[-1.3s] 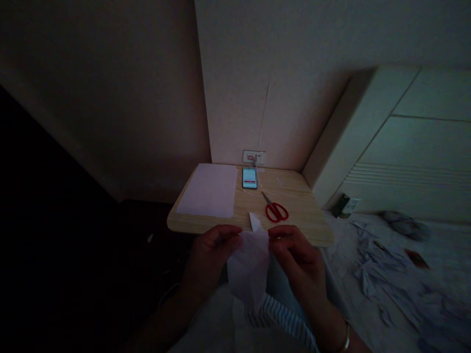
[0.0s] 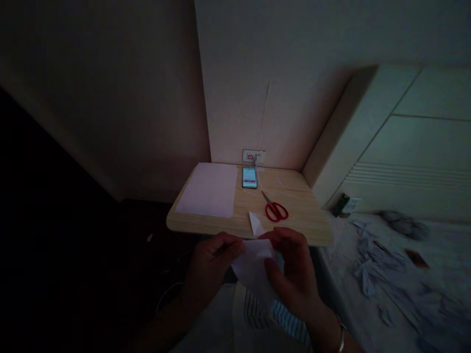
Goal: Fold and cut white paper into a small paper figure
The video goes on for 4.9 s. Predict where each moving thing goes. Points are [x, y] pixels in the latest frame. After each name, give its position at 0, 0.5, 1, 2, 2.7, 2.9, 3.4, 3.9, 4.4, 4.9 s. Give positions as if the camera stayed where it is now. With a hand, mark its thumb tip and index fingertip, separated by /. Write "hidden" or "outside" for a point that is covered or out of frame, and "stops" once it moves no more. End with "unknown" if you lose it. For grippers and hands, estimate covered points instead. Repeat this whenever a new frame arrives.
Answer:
large creased white paper: [255, 265] [252, 275] [251, 276] [251, 278] [251, 274] [251, 275] [249, 278] [250, 279] [250, 280] [257, 281]
left hand: [243, 245]/[244, 250] [247, 249]/[249, 252] [248, 246]/[250, 251] [245, 253]/[250, 256] [243, 253]/[247, 257] [244, 252]/[250, 255] [243, 249]/[249, 251] [241, 244]/[243, 246] [240, 241]/[244, 244] [254, 261]/[249, 255]
right hand: [269, 259]/[274, 232] [264, 264]/[249, 254] [261, 271]/[251, 254] [265, 269]/[252, 257] [258, 261]/[252, 258] [258, 259]/[251, 255] [257, 250]/[250, 261] [254, 259]/[258, 264] [262, 265]/[256, 243] [267, 260]/[260, 252]

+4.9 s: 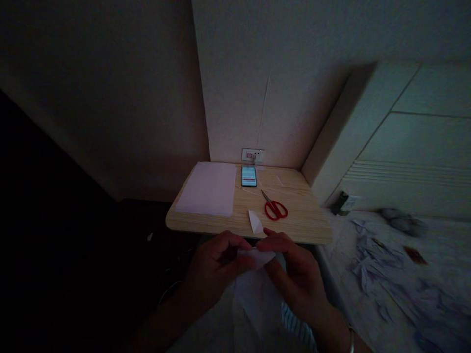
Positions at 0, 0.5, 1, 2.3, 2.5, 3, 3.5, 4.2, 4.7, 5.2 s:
large creased white paper: [257, 279] [259, 286] [258, 286] [256, 265] [255, 270] [256, 280] [254, 275] [252, 268] [255, 273] [254, 265]
left hand: [254, 260]/[248, 254] [252, 259]/[247, 260] [250, 253]/[246, 261] [246, 251]/[251, 254] [244, 248]/[253, 253] [246, 257]/[252, 257] [249, 262]/[257, 255] [243, 257]/[252, 263] [245, 257]/[252, 262] [247, 258]/[249, 250]
right hand: [267, 259]/[260, 251] [266, 260]/[261, 254] [270, 260]/[262, 262] [262, 251]/[262, 253] [262, 252]/[263, 254] [263, 261]/[262, 262] [261, 263]/[260, 265] [256, 268]/[255, 268] [257, 262]/[259, 265] [265, 247]/[266, 252]

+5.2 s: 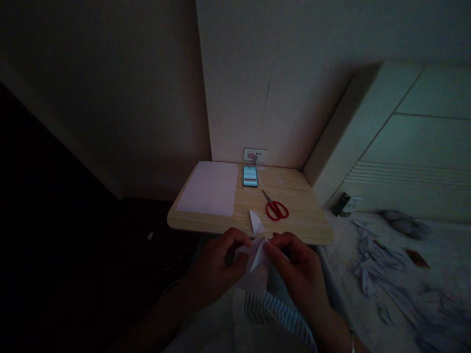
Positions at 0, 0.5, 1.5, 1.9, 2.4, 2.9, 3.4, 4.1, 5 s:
large creased white paper: [255, 263] [249, 251] [251, 259] [248, 265] [248, 267] [252, 273] [252, 275] [258, 272] [254, 251]
left hand: [248, 256]/[251, 248] [239, 252]/[246, 249] [251, 261]/[256, 257] [245, 259]/[250, 258] [241, 251]/[249, 255] [247, 254]/[253, 259] [247, 252]/[251, 256] [243, 251]/[255, 259] [248, 243]/[244, 233]
right hand: [267, 245]/[268, 250] [264, 255]/[265, 256] [259, 270]/[262, 266] [261, 271]/[259, 263] [263, 264]/[260, 261] [270, 262]/[260, 257] [273, 266]/[262, 261] [269, 256]/[262, 259] [260, 246]/[264, 245]

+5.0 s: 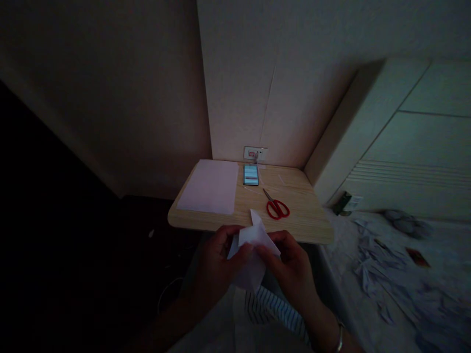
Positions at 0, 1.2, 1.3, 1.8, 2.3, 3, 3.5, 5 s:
large creased white paper: [253, 252] [250, 263] [250, 264] [250, 272] [243, 272] [248, 255] [255, 245] [254, 231]
left hand: [247, 244]/[244, 234] [250, 244]/[250, 249] [250, 245]/[249, 252] [250, 248]/[247, 255] [243, 247]/[249, 256] [240, 231]/[235, 237] [247, 237]/[249, 235] [239, 238]/[236, 234]
right hand: [260, 247]/[264, 246] [257, 249]/[254, 249] [257, 249]/[253, 252] [260, 247]/[256, 255] [253, 256]/[256, 262] [251, 267]/[258, 250] [254, 249]/[249, 240] [255, 258]/[243, 255]

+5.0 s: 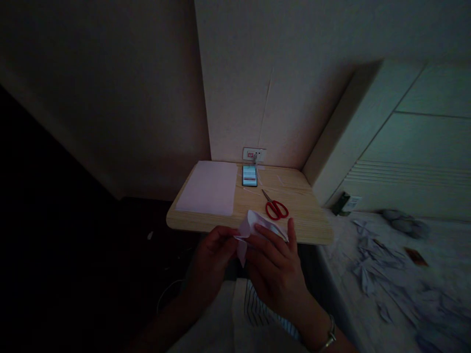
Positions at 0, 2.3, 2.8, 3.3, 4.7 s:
large creased white paper: [252, 232] [260, 264] [245, 249] [244, 255] [237, 274]
left hand: [237, 240]/[235, 236] [243, 271]/[253, 252] [235, 256]/[246, 246] [237, 259]/[245, 261] [231, 260]/[237, 256]

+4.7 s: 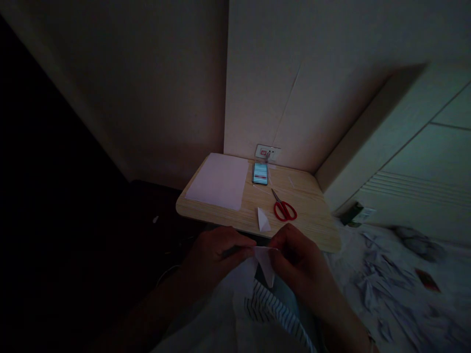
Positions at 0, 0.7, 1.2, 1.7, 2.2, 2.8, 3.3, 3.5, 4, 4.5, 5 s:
large creased white paper: [257, 265] [255, 267] [256, 270] [269, 248] [271, 245] [269, 243] [271, 244] [269, 242] [266, 248] [269, 252] [272, 261]
left hand: [251, 251]/[257, 248] [246, 246]/[249, 248] [259, 251]/[260, 255] [252, 243]/[258, 242] [258, 255]/[266, 254] [259, 258]/[270, 255] [260, 262]/[271, 258] [262, 266]/[273, 261] [258, 255]/[265, 252] [260, 258]/[268, 257] [263, 263]/[275, 262]
right hand: [273, 252]/[274, 256] [269, 252]/[268, 261] [266, 252]/[264, 258] [289, 251]/[272, 259] [272, 260]/[270, 259] [270, 260]/[263, 252] [270, 259]/[265, 251] [270, 263]/[264, 251] [287, 253]/[296, 245] [269, 267]/[264, 263] [273, 267]/[267, 264]

